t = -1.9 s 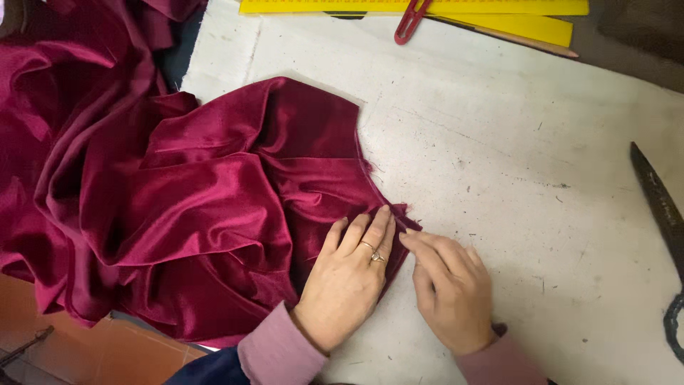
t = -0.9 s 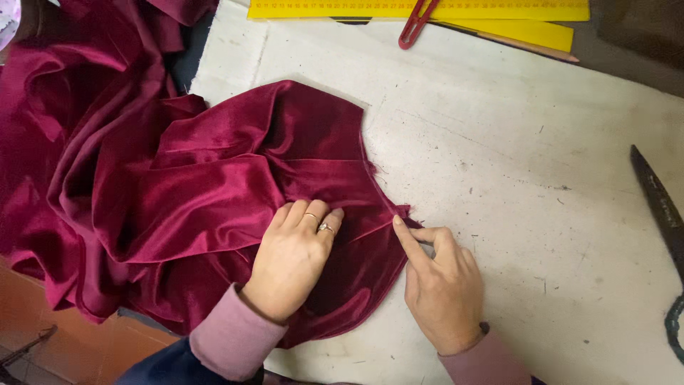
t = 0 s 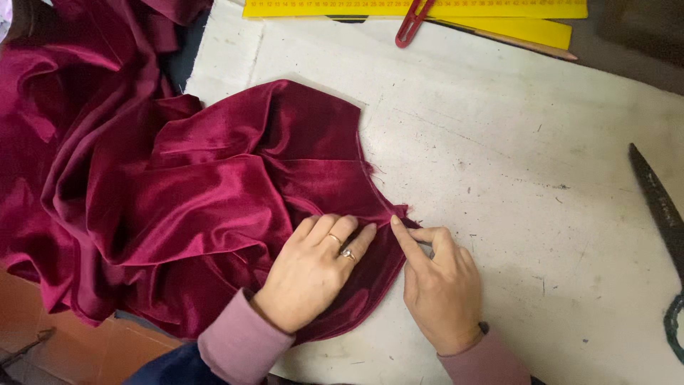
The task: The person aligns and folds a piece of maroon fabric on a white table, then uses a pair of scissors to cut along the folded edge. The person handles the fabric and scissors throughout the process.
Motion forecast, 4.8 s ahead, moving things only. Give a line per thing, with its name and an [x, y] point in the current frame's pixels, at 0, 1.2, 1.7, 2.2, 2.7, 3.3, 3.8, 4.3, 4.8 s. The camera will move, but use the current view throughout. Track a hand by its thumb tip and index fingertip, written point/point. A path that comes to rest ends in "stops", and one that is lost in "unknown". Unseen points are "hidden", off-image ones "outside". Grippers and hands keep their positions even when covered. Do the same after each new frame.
left hand: [357, 253]/[375, 225] [362, 259]/[375, 222] [366, 244]/[384, 213] [369, 247]/[383, 211] [374, 247]/[387, 209] [375, 257]/[386, 223] [391, 280]/[397, 238] [383, 275]/[401, 244] [375, 274]/[402, 248]

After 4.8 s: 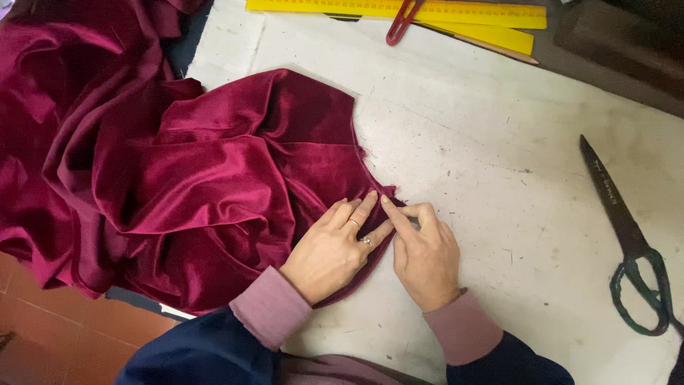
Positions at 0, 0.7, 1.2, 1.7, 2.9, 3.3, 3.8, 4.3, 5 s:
maroon velvet fabric: [201, 159] [200, 160] [199, 162] [197, 162] [190, 167] [194, 172] [195, 172] [197, 174] [201, 176]
left hand: [366, 246]/[391, 222] [370, 244]/[396, 221] [372, 244]/[395, 220] [371, 242]/[396, 222] [369, 248]/[389, 224] [403, 251]/[403, 237] [399, 241]/[397, 229] [399, 235]/[396, 223] [403, 232]/[399, 228]
right hand: [405, 229]/[383, 202] [529, 223]/[519, 201] [619, 274]/[642, 226] [543, 244]/[524, 224] [415, 217]/[401, 215] [417, 215]/[405, 216] [415, 216]/[403, 217] [414, 218]/[403, 219] [419, 216]/[404, 218]

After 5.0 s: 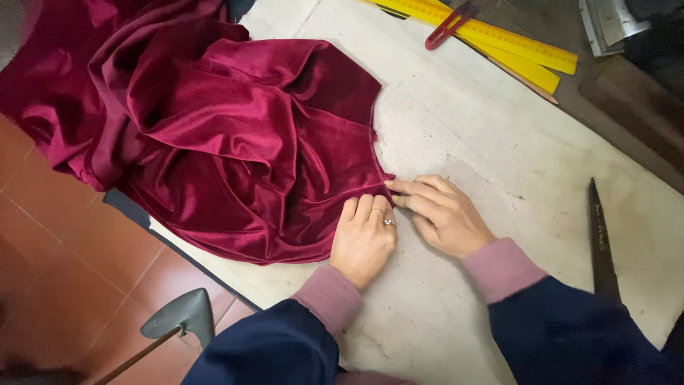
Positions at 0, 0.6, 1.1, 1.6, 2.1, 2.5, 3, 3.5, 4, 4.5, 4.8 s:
maroon velvet fabric: [224, 107] [223, 107] [221, 109] [222, 105] [234, 99] [236, 96] [237, 99] [233, 104] stops
large black scissors: [605, 279] [604, 286] [605, 284] [574, 282] [485, 281] [482, 284] [476, 283] [470, 283] stops
left hand: [390, 217]/[387, 213] [387, 218]/[383, 225] [382, 217]/[382, 227] [383, 213]/[381, 205] [383, 221]/[386, 198] [378, 223]/[386, 199] [383, 228]/[386, 201] [382, 223]/[386, 200] [382, 224]/[385, 202] [380, 224]/[386, 199] [394, 255]/[400, 253]
right hand: [408, 203]/[394, 202] [593, 334]/[621, 304] [586, 346]/[626, 293] [555, 326]/[573, 306] [487, 315]/[500, 320] [478, 314]/[491, 310] [472, 318]/[485, 315] [486, 309]/[472, 326] [463, 309]/[460, 319] [465, 308]/[474, 329] [462, 304]/[489, 327]

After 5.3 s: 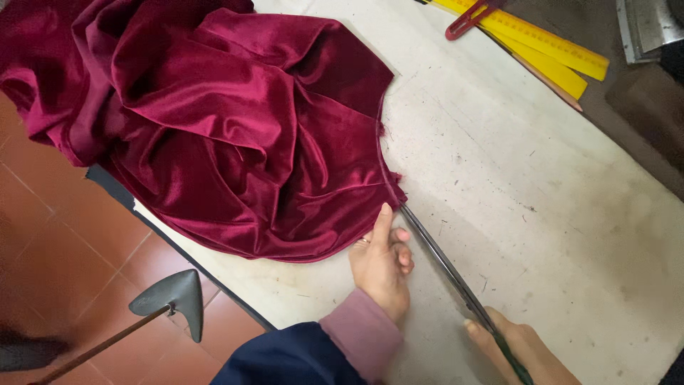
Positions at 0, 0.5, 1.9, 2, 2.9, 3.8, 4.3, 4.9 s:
right hand: [463, 322]/[466, 342] [467, 327]/[473, 336] [466, 328]/[483, 338] [469, 333]/[488, 343] [472, 334]/[478, 340] [470, 316]/[456, 332] [472, 341]/[481, 339] [469, 343]/[484, 337]

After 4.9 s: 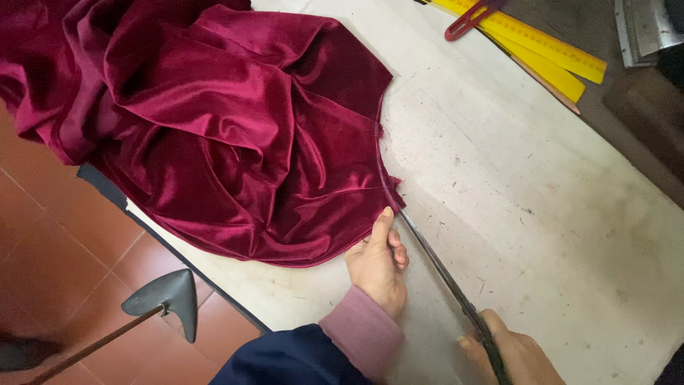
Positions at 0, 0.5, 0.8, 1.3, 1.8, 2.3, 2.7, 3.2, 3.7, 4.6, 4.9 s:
large black scissors: [462, 299] [463, 298] [461, 293] [432, 266] [430, 259] [430, 260] [431, 259] [429, 263] [431, 264] [453, 284] [452, 284]
left hand: [388, 210]/[388, 224] [388, 206]/[393, 238] [385, 208]/[384, 232] [384, 204]/[378, 237] [385, 205]/[381, 231] [386, 206]/[378, 227] [381, 203]/[380, 233] [383, 206]/[375, 230] [384, 204]/[376, 234] [381, 205]/[374, 228] [381, 205]/[374, 235]
right hand: [461, 339]/[476, 334] [462, 335]/[477, 337] [475, 329]/[454, 317] [439, 286]/[421, 296] [428, 288]/[425, 290] [427, 285]/[437, 305] [429, 281]/[436, 305] [438, 282]/[414, 301] [425, 295]/[436, 311] [470, 308]/[438, 318] [465, 305]/[435, 316]

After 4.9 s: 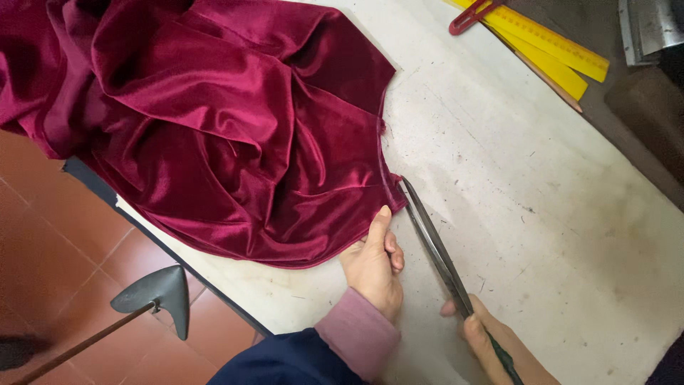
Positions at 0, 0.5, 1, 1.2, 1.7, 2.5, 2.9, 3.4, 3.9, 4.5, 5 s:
large black scissors: [456, 289] [460, 293] [441, 285] [434, 274] [430, 267] [433, 268] [428, 260] stops
right hand: [471, 311]/[439, 321] [474, 319]/[440, 320] [450, 304]/[421, 311] [441, 291]/[413, 305] [420, 298]/[432, 310] [437, 296]/[424, 299] [432, 291]/[421, 294] [432, 292]/[422, 293] [427, 293]/[434, 295] [433, 282]/[415, 290] [436, 283]/[434, 306]

